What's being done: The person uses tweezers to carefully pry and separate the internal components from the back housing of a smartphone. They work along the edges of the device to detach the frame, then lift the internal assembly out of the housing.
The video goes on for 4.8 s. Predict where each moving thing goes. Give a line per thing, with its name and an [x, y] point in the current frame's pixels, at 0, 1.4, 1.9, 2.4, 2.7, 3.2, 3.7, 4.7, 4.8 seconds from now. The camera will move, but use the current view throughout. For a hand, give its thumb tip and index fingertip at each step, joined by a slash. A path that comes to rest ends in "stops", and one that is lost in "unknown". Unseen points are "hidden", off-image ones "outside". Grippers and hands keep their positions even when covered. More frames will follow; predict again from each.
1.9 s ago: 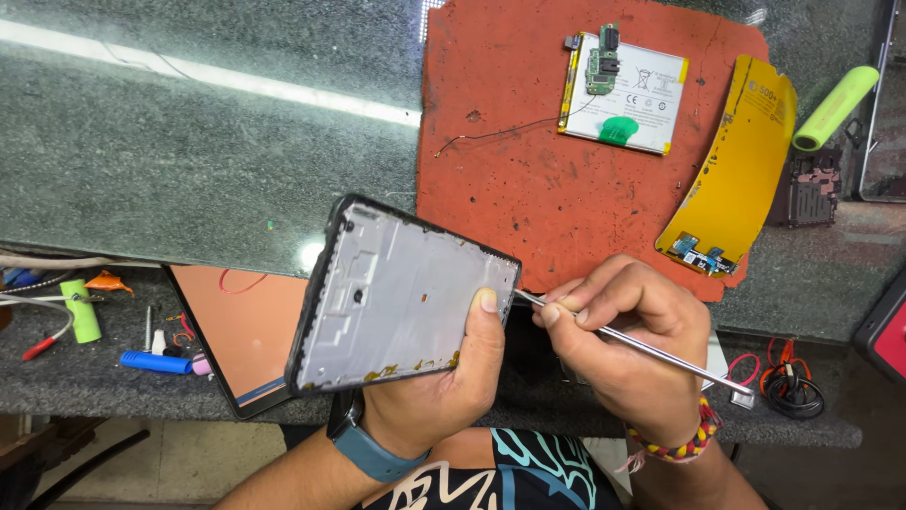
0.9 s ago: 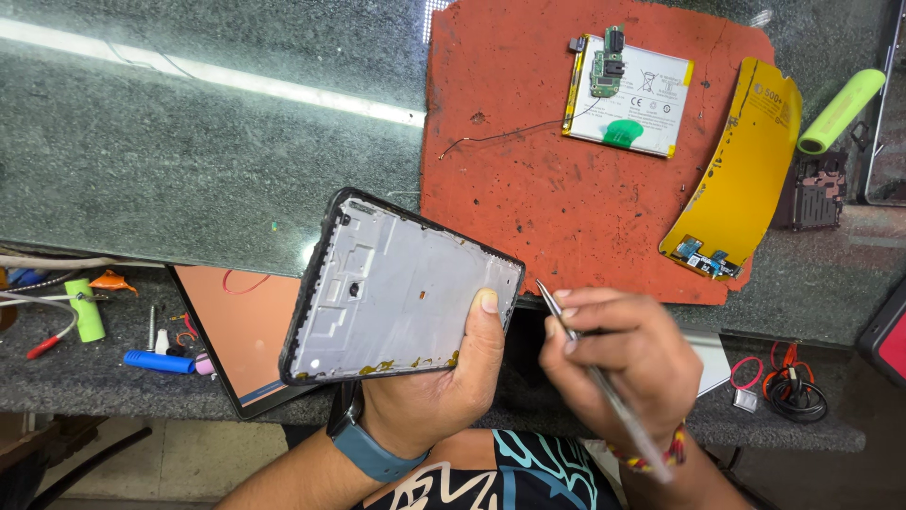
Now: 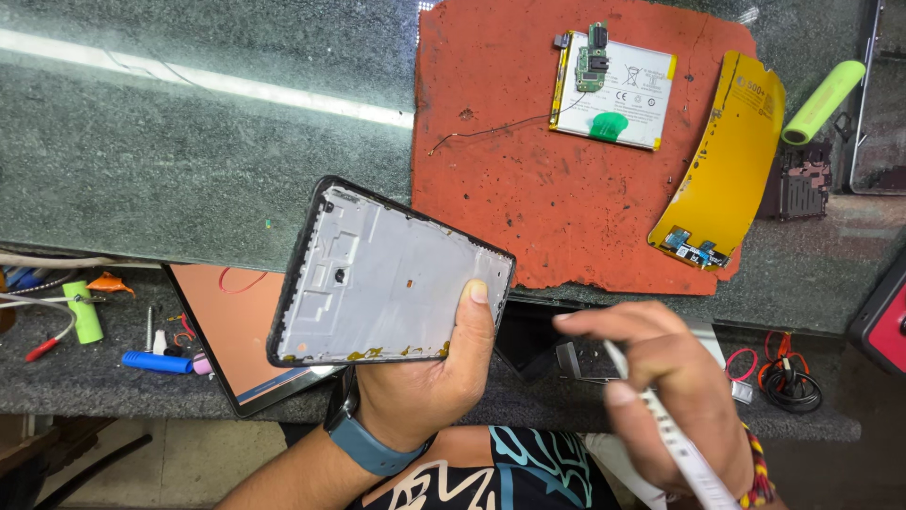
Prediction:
smartphone internal frame: [389, 279] [389, 239] stops
metal tweezers: [665, 425] [646, 300] [650, 298] [649, 309] [649, 314] [645, 321] [640, 323] [628, 349] [650, 332]
right hand: [608, 383]/[634, 388] [559, 316]/[591, 289] [565, 317]/[600, 293] [561, 323]/[596, 299] [559, 329]/[594, 305] [557, 333]/[592, 311] [556, 337]/[585, 316] [536, 369]/[569, 347] [558, 346]/[596, 322]

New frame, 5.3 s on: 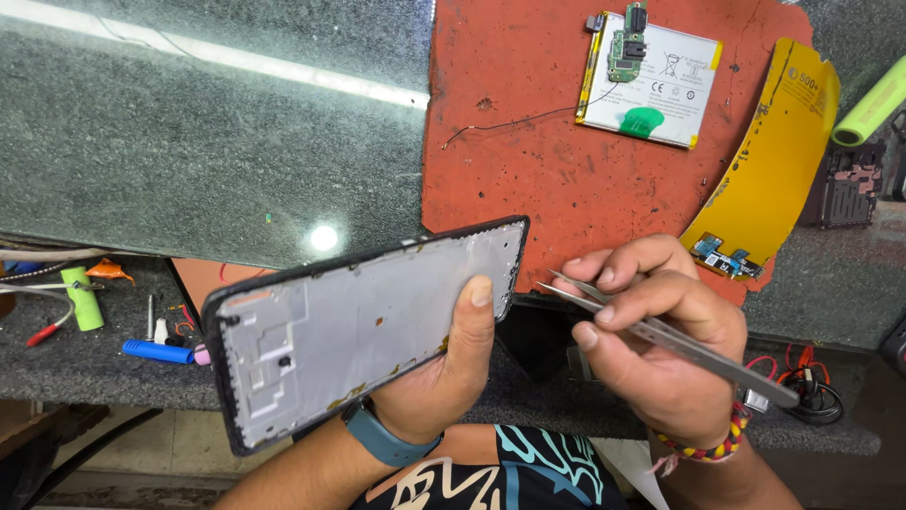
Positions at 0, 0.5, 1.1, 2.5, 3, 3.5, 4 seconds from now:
smartphone internal frame: [361, 329] [358, 356] [336, 359] [324, 331] [326, 311] [332, 317] [336, 319]
metal tweezers: [665, 337] [644, 337] [591, 370] [586, 351] [586, 329] [587, 331] [591, 324]
left hand: [482, 284]/[489, 273] [480, 306]/[484, 291] [439, 281]/[392, 244] [434, 265]/[449, 244] [445, 250]/[447, 227] stops
right hand: [579, 327]/[604, 325] [568, 296]/[595, 306] [522, 333]/[565, 349] [513, 317]/[563, 334] [518, 294]/[563, 315] stops

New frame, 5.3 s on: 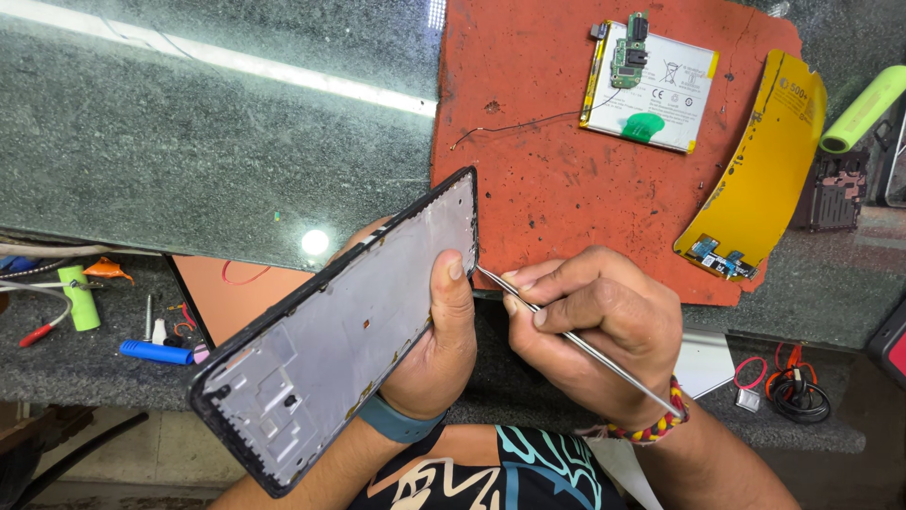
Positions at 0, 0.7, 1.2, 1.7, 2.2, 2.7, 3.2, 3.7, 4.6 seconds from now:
smartphone internal frame: [348, 331] [341, 325] [336, 325] [320, 333] [343, 332] [490, 435] [471, 408] [366, 287] [113, 379]
metal tweezers: [578, 341] [563, 351] [570, 347] [590, 344] [654, 380] [644, 349] [617, 337] [665, 339] [705, 345]
left hand: [452, 250]/[445, 225] [451, 259]/[446, 228] [448, 258]/[447, 232] [438, 268]/[435, 243] [479, 319]/[481, 291] [545, 375]/[532, 338] [534, 374]/[529, 323] [467, 294]/[479, 272] [230, 339]/[188, 287]
right hand: [509, 304]/[552, 320] [501, 309]/[536, 324] [504, 307]/[545, 325] [522, 304]/[568, 326] [571, 345]/[559, 331] [537, 337]/[542, 330] [533, 329]/[528, 325] [608, 340]/[600, 352] [651, 344]/[558, 319]

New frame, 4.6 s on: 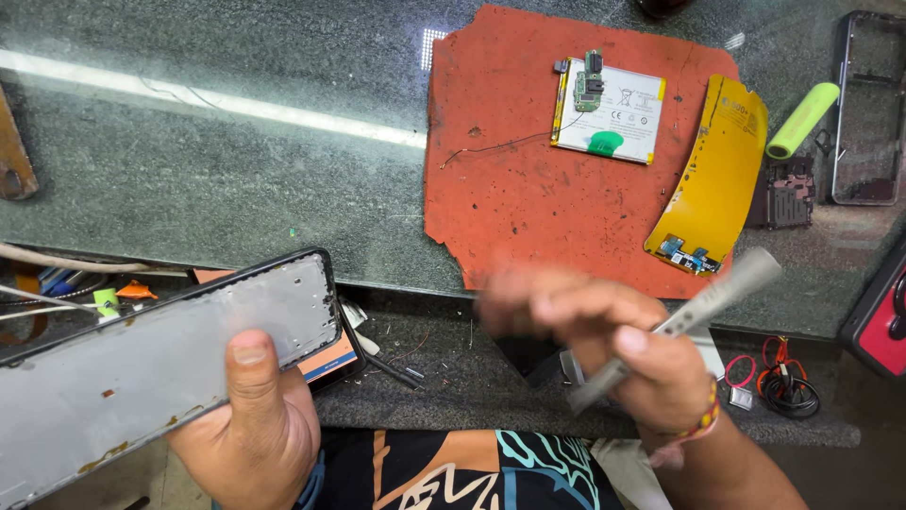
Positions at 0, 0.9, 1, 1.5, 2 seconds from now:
smartphone internal frame: [149, 380] [385, 410] [465, 397] [518, 377] [511, 369]
metal tweezers: [674, 327] [669, 279] [650, 311] [627, 367] [612, 368]
left hand: [251, 343]/[213, 299] [401, 347]/[398, 318] [433, 353]/[457, 317] [470, 337]/[497, 301] [487, 345]/[488, 289]
right hand: [627, 331]/[544, 314] [608, 291]/[569, 283] [607, 323]/[559, 332] [566, 373]/[540, 370] [552, 373]/[526, 361]

